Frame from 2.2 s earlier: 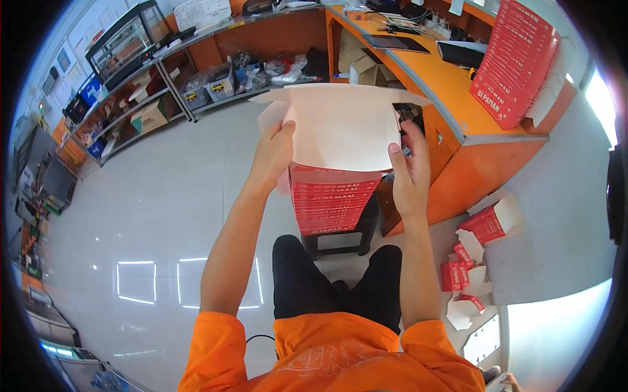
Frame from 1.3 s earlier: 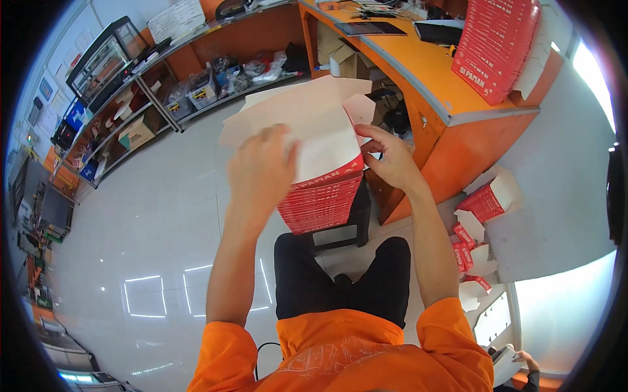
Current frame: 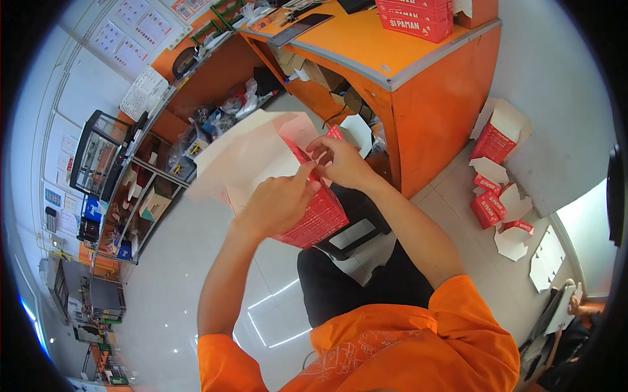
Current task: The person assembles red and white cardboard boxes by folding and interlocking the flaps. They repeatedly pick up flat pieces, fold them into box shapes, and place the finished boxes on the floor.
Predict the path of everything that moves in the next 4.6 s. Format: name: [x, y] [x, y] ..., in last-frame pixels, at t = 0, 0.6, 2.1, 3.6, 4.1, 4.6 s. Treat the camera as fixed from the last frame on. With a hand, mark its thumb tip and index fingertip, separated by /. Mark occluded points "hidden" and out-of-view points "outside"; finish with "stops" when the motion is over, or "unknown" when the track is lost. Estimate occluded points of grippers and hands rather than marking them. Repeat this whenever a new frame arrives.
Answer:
red and white cardboard box: [270, 162] [263, 180] [264, 169] [263, 166] [263, 166] hidden
red and white cardboard box: [514, 237] [514, 237] [514, 237] [508, 243] [386, 144] [250, 155]
left hand: [303, 186]/[312, 174] [279, 167]/[287, 162] [233, 197]/[228, 183] [261, 311]/[260, 311] [307, 252]/[305, 248] [254, 200]/[250, 195]
right hand: [313, 170]/[308, 153] [303, 160]/[305, 159] [302, 156]/[295, 139] [505, 252]/[511, 260] [418, 201]/[410, 196] [309, 165]/[295, 157]

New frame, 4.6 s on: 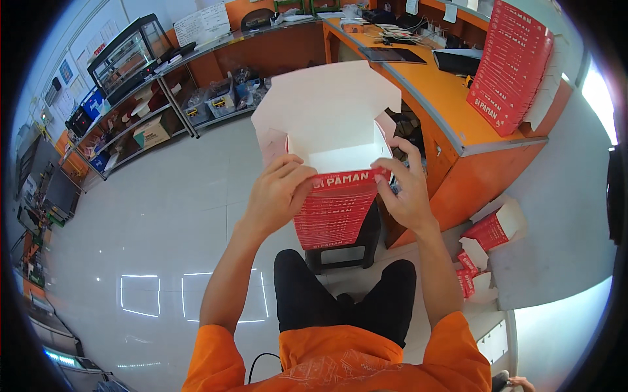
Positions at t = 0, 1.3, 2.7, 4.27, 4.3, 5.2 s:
red and white cardboard box: [334, 139] [343, 149] [342, 162] [323, 172] [323, 171] [326, 153]
left hand: [313, 183]/[312, 176] [359, 188]/[369, 182] [345, 160]/[365, 155] [284, 155]/[276, 147] [281, 153]/[274, 147] [277, 158]/[295, 155]
right hand: [381, 179]/[376, 165] [364, 189]/[366, 169] [357, 192]/[364, 172] [354, 184]/[360, 174] [354, 185]/[360, 174] [370, 162]/[368, 151]

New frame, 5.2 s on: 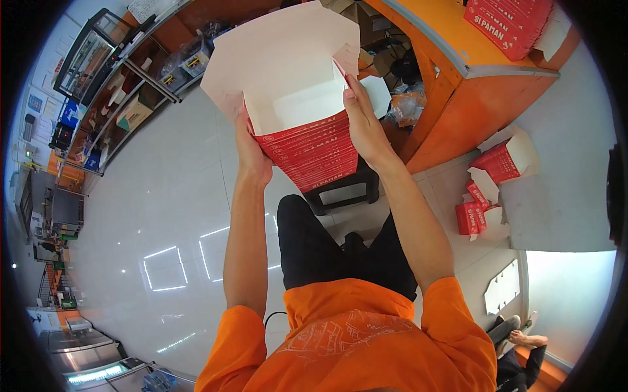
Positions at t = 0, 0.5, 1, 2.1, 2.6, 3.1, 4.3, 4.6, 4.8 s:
red and white cardboard box: [481, 188] [481, 188] [481, 188] [469, 206] [449, 128] [297, 53] [293, 86] [290, 101] [290, 104]
left hand: [238, 106]/[262, 97] [237, 100]/[259, 93] [201, 124]/[225, 121] [279, 250]/[271, 233] [277, 166]/[273, 156] [257, 80]/[252, 69] [322, 133]/[344, 117] [322, 145]/[338, 131] [327, 149]/[341, 137]
right hand: [348, 90]/[348, 78] [347, 96]/[344, 81] [421, 180]/[422, 167] [443, 225]/[444, 222] [418, 184]/[406, 172] [294, 99]/[274, 90] [353, 119]/[359, 91] [350, 127]/[351, 103] [349, 129]/[349, 106]

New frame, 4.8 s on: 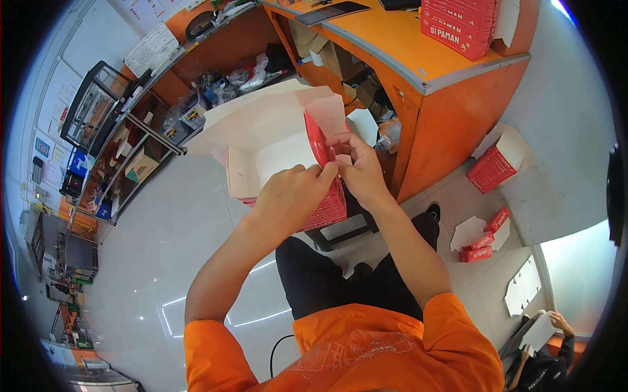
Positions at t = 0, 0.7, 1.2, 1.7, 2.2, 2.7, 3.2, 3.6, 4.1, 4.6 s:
red and white cardboard box: [277, 152] [280, 163] [282, 160] [281, 160] [270, 147] [245, 140] [228, 144] [214, 147] [264, 155] hidden
red and white cardboard box: [474, 244] [474, 244] [474, 244] [474, 244] [474, 244] [474, 244] [472, 255] [464, 235] [340, 153] [274, 126]
left hand: [309, 187]/[319, 175] [302, 154]/[310, 149] [311, 153]/[315, 149] [249, 201]/[252, 196] [245, 194]/[245, 189] [204, 181]/[193, 161] [215, 166]/[204, 142] [187, 184]/[186, 170] [237, 174]/[242, 164] [234, 149]/[237, 144]
right hand: [330, 166]/[327, 146] [326, 148]/[330, 137] [333, 140]/[328, 140] [322, 161]/[324, 141] [342, 170]/[350, 150] [453, 252]/[456, 249] [459, 263]/[461, 264] [473, 248]/[473, 248] [317, 218]/[324, 208] [248, 185]/[246, 178]

